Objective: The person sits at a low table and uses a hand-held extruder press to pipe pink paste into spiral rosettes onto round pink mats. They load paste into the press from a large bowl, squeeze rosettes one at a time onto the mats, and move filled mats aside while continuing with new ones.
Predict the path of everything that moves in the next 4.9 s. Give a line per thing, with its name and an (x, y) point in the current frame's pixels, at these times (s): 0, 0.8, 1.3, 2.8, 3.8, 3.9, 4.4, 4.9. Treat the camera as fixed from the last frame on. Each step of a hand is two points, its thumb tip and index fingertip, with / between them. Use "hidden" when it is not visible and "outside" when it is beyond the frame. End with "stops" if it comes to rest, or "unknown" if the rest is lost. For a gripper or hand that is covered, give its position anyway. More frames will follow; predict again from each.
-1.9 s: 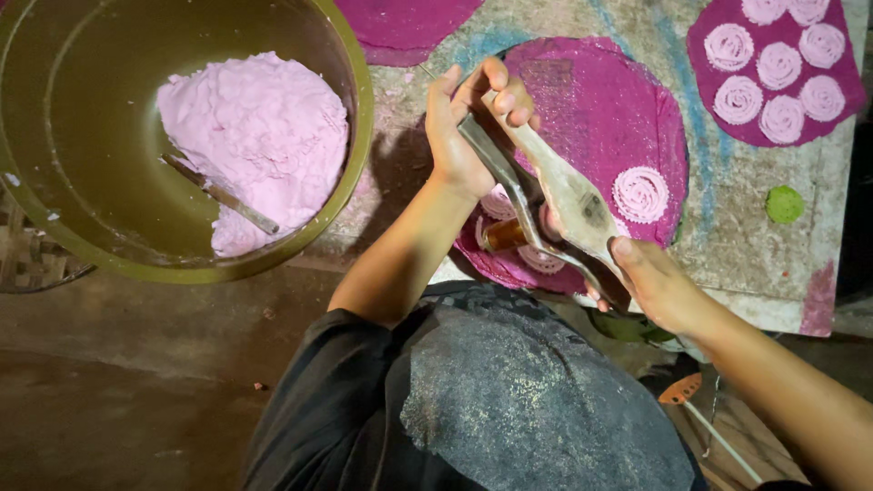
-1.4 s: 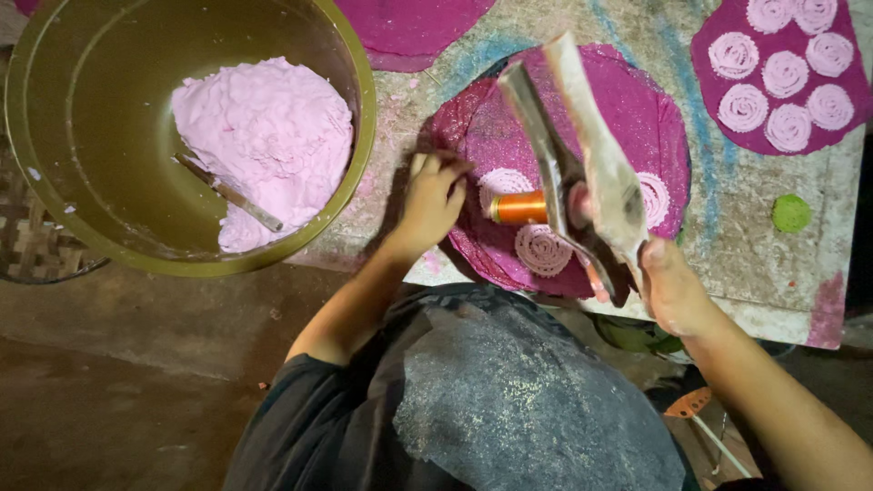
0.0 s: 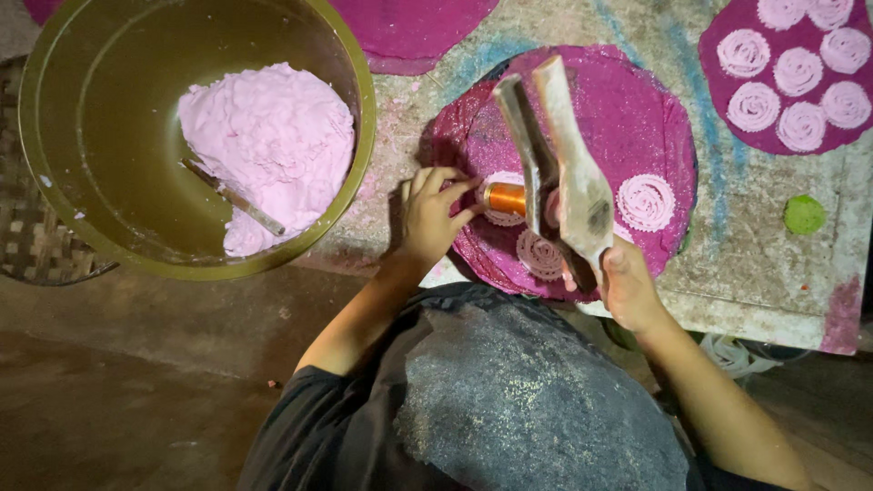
metal hand extruder press: (562, 205) (564, 245) (560, 246) (582, 186) (571, 90) (579, 78) (582, 68) (595, 73)
left hand: (480, 209)/(475, 183) (469, 211)/(475, 193) (491, 238)/(490, 226) (482, 45)/(565, 35) outside/(476, 11) outside outside outside
right hand: (617, 251)/(565, 249) (610, 296)/(560, 278) (604, 294)/(560, 294) (641, 213)/(609, 250) (625, 108)/(623, 146) (633, 93)/(627, 118) (639, 83)/(643, 127) (649, 90)/(644, 110)

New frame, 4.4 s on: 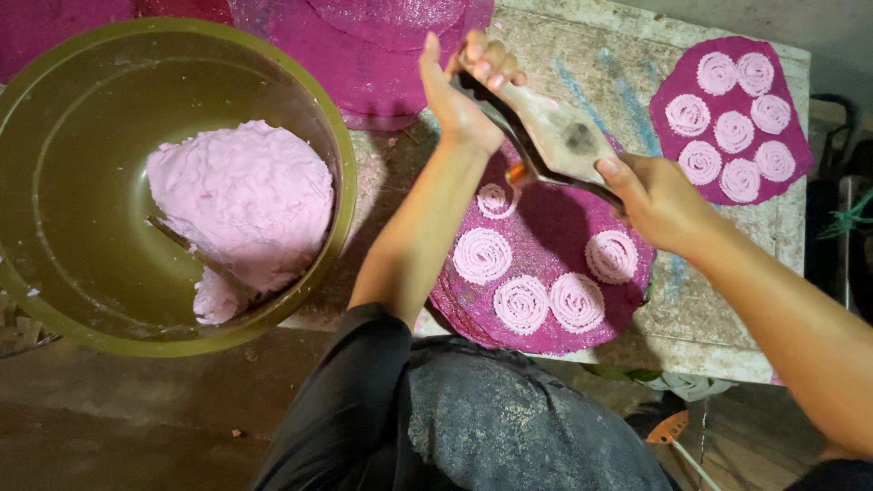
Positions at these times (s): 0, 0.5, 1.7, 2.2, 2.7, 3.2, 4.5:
metal hand extruder press: (552, 143) (564, 146) (594, 133) (612, 179) (681, 247) (562, 365) (186, 214)
left hand: (431, 34)/(471, 65) (449, 45)/(481, 71) (547, 161)/(568, 133) (485, 170)/(491, 157) (464, 200)/(487, 178) (581, 367)/(614, 336) (233, 238)/(214, 214)
right hand: (604, 159)/(608, 192) (613, 164)/(608, 176) (635, 164)/(621, 191) (647, 227)/(612, 242) (702, 308)/(654, 286) (621, 425)/(643, 368) (271, 269)/(255, 187)

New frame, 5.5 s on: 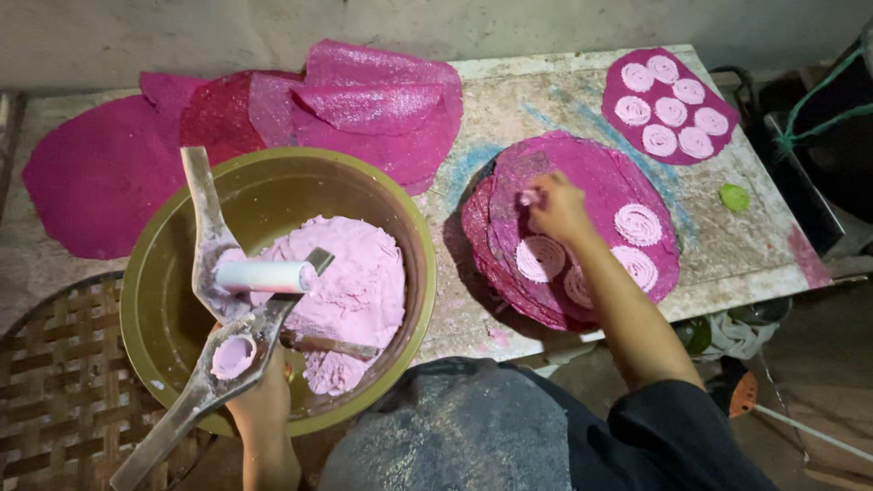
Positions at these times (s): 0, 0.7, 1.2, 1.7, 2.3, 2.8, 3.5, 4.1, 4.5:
metal hand extruder press: (232, 327) (286, 313) (197, 345) (203, 351) (201, 350) (232, 335) (229, 338) (224, 321) (275, 300)
flat metal knife: (327, 345) (327, 345) (327, 345) hidden hidden (379, 266) (295, 284) (303, 275) (372, 256)
left hand: (272, 339)/(250, 319) (314, 310)/(283, 290) (236, 331)/(171, 332) (238, 336)/(162, 339) (236, 334)/(163, 335) (266, 325)/(216, 316) (267, 328)/(226, 306) (262, 316)/(241, 294) (299, 303)/(260, 270)
right hand: (523, 197)/(524, 178) (419, 262)/(378, 225) (324, 325)/(316, 312) (318, 331)/(327, 331) (368, 317)/(377, 314) (402, 263)/(390, 268) (382, 247)/(368, 240) (371, 250)/(335, 243) (324, 306)/(298, 294)

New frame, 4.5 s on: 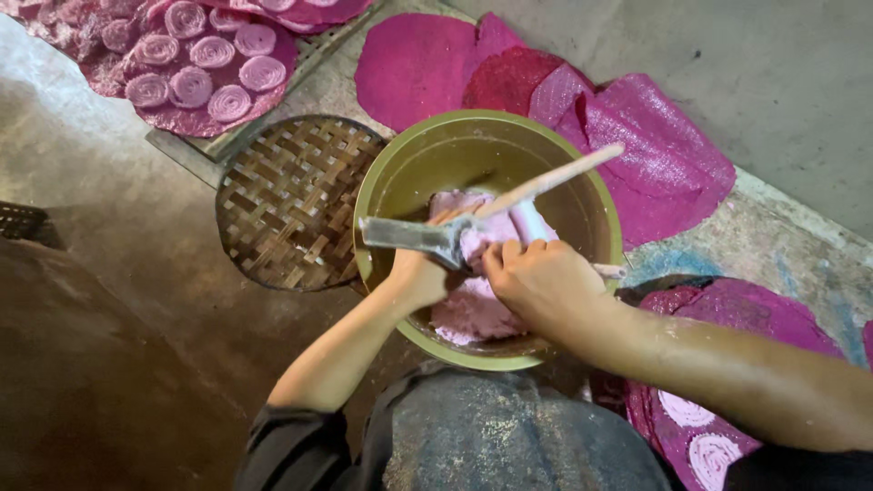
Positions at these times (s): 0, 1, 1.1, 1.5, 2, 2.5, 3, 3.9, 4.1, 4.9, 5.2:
metal hand extruder press: (467, 235) (415, 162) (381, 145) (390, 193) (727, 416) outside outside (859, 432) (864, 417) outside (861, 417)
flat metal knife: (573, 266) (478, 252) (468, 260) (474, 312) stops
left hand: (479, 251)/(477, 206) (413, 181)/(376, 121) (399, 169)/(358, 118) (419, 223)/(416, 198) (651, 429)/(677, 376) outside outside (787, 297)/(802, 313) (800, 281)/(817, 298) (820, 288)/(847, 308) (796, 270)/(819, 293)
right hand: (509, 270)/(499, 245) (489, 274)/(481, 243) (487, 284)/(476, 250) (484, 258)/(494, 211) outside/(857, 315) outside outside outside outside outside outside

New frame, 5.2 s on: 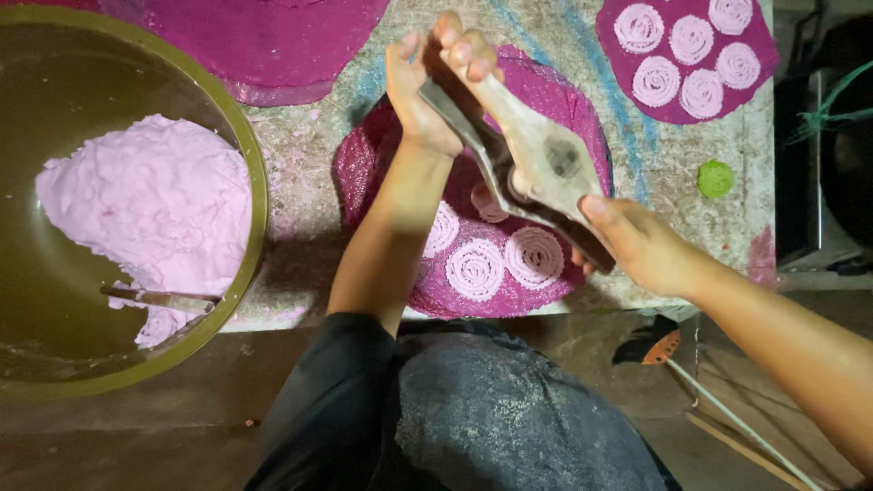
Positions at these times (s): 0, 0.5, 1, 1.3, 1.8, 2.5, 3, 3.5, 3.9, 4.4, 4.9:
metal hand extruder press: (539, 166) (566, 147) (586, 180) (615, 170) (602, 151) (688, 224) (733, 248) (719, 227) (560, 168) (464, 198) (449, 191)
stack of round pink mesh mats: (473, 184) (473, 184) (473, 184) (473, 184) (473, 184) (473, 184) (473, 184) (486, 194) stops
left hand: (413, 36)/(445, 52) (452, 10)/(484, 25) (477, 55)/(502, 70) (515, 27)/(569, 32) (538, 174)/(553, 143) (473, 170)/(485, 161) (469, 177)/(475, 177) (387, 170)/(366, 149) (391, 212)/(322, 178) (310, 111)/(355, 136) (285, 90)/(337, 122)
right hand: (598, 200)/(579, 254) (625, 182)/(606, 228) (647, 210)/(629, 257) (673, 210)/(639, 243) (647, 193)/(619, 225) (717, 292)/(651, 242) (751, 318)/(701, 256) (746, 294)/(678, 243) (609, 211)/(561, 219) (516, 220)/(529, 245) (505, 216)/(523, 238)

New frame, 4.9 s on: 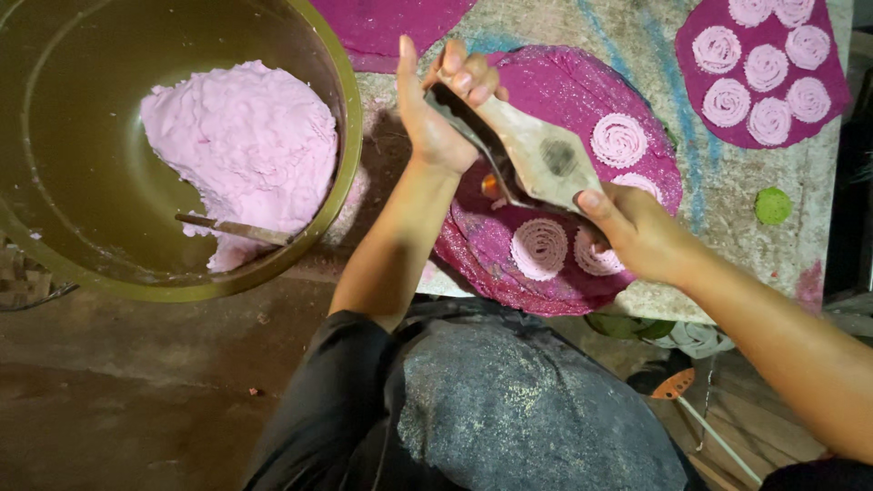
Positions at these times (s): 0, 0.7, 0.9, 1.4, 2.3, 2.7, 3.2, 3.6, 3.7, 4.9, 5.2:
metal hand extruder press: (535, 164) (572, 167) (560, 144) (582, 145) (588, 154) (601, 138) (600, 129) (626, 141) (639, 149) (679, 196) (681, 192)
left hand: (403, 43)/(445, 79) (439, 53)/(480, 84) (427, 20)/(470, 55) (459, 26)/(494, 59) (498, 52)/(549, 62) (533, 166)/(554, 130) (524, 160)/(528, 139) (484, 171)/(493, 156) (481, 176)/(489, 171) (459, 221)/(472, 186) (503, 226)/(514, 165)
right hand: (585, 195)/(589, 226) (626, 197)/(629, 235) (610, 178)/(605, 214) (629, 174)/(626, 209) (639, 194)/(625, 221) (642, 179)/(631, 215) (643, 167)/(620, 201) (671, 185)/(625, 205) (682, 196)/(627, 210) (712, 252)/(649, 235) (712, 250)/(651, 234)

